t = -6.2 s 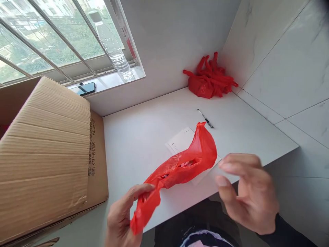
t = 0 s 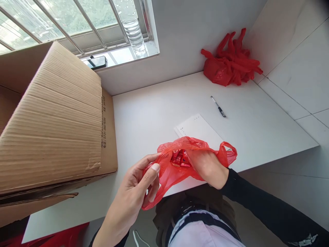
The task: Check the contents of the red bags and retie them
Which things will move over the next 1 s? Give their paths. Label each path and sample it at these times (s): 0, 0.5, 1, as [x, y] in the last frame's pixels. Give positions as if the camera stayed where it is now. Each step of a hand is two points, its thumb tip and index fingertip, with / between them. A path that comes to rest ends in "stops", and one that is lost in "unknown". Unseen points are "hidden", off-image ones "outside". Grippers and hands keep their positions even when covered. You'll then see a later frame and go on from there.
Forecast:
right hand: [182, 155]/[179, 154] [178, 149]/[168, 150] [183, 153]/[174, 150]

